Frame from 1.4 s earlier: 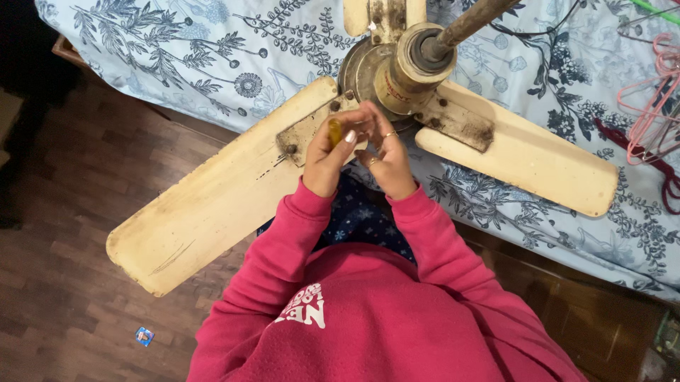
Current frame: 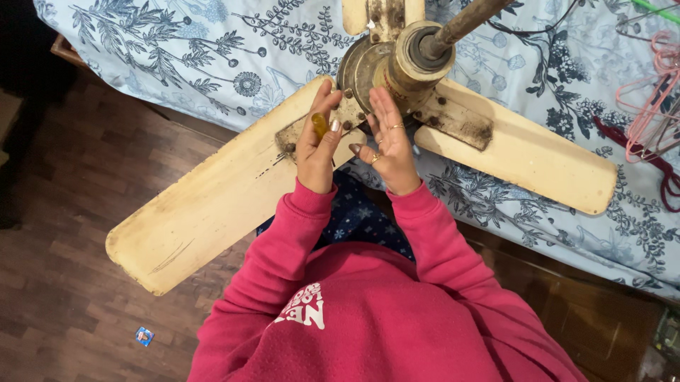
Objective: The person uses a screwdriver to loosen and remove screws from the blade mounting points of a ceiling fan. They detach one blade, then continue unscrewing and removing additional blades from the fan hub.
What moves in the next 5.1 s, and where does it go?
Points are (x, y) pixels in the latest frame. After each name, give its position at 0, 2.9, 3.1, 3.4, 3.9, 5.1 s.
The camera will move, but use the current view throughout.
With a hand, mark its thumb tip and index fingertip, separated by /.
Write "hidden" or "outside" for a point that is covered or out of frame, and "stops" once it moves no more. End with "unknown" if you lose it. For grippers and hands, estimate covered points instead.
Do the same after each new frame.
cream three-blade ceiling fan: (389, 83) hidden (385, 99) (376, 96) (377, 99) (374, 93)
left hand: (337, 128)/(337, 94) (352, 89)/(348, 80) (357, 84)/(354, 79) (363, 76)/(360, 94) (354, 57)/(350, 91) (281, 60)/(289, 75)

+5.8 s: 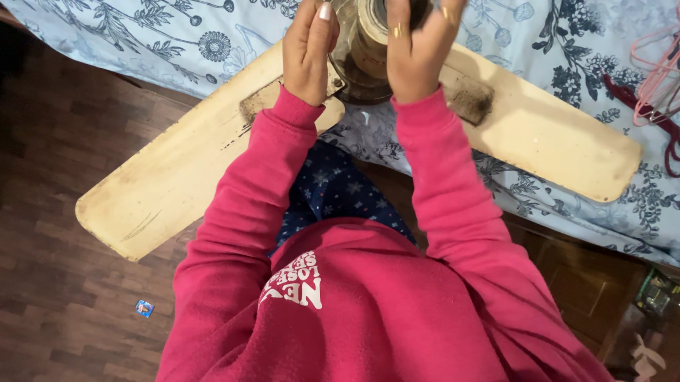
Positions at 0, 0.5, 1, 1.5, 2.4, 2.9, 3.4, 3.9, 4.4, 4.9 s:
left hand: (325, 12)/(339, 14) (332, 17)/(336, 36) (314, 11)/(311, 49) (316, 6)/(301, 41) (317, 15)/(318, 38) outside/(310, 32) (311, 11)/(318, 39) (338, 20)/(342, 44) (327, 6)/(316, 47) (339, 27)/(316, 55)
right hand: (403, 11)/outside (365, 75)/(421, 52) (337, 59)/(404, 5) (339, 61)/(405, 5) (348, 61)/(414, 8) (345, 63)/(401, 14) (345, 61)/(408, 10) (346, 60)/(419, 8) (347, 59)/(415, 8) (346, 65)/(412, 9)

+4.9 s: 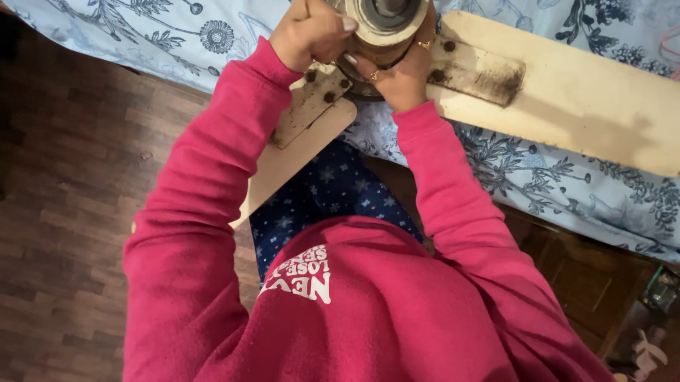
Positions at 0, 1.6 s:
left hand: (342, 20)/(317, 49) (343, 28)/(334, 46)

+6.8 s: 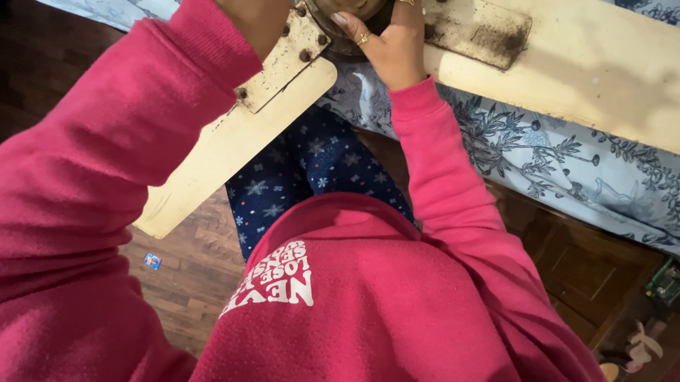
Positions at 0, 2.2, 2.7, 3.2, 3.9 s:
right hand: (339, 20)/outside (346, 19)/outside (316, 69)/(326, 46) (308, 34)/(317, 16) (307, 34)/(317, 23)

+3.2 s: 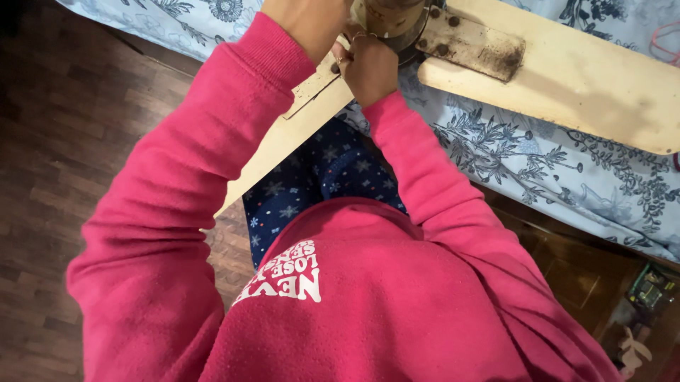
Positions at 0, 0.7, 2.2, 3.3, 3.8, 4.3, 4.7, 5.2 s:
yellow-handled screwdriver: hidden hidden hidden (331, 31) (330, 39) (325, 43) (313, 43) (298, 43)
right hand: (335, 47)/(345, 32) (335, 47)/(344, 39) (341, 51)/(345, 55) (345, 55)/(340, 40) (347, 58)/(344, 39) (349, 60)/(344, 39) (347, 55)/(344, 43) (341, 48)/(339, 34)

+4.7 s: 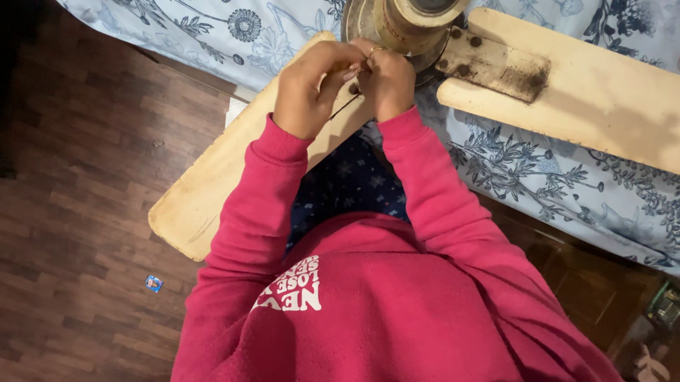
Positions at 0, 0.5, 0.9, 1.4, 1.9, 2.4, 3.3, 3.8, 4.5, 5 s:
yellow-handled screwdriver: (325, 56) (309, 57) (304, 66) (300, 69) (298, 72) (298, 62) (349, 50) (351, 51) (367, 49) (374, 60)
left hand: (349, 70)/(357, 50) (299, 56)/(290, 47) (294, 75)/(287, 58) (287, 74)/(275, 56) (283, 71)/(267, 53) (289, 67)/(272, 45) (363, 58)/(350, 29) (366, 59)/(353, 32) (366, 60)/(372, 33) (380, 66)/(379, 44)
right hand: (359, 62)/(356, 49) (353, 55)/(351, 40) (350, 51)/(357, 43) (354, 47)/(358, 39) (348, 43)/(357, 37) (367, 62)/(370, 53) (385, 100)/(381, 90) (382, 100)/(379, 92) (375, 99)/(381, 81) (372, 87)/(382, 64)

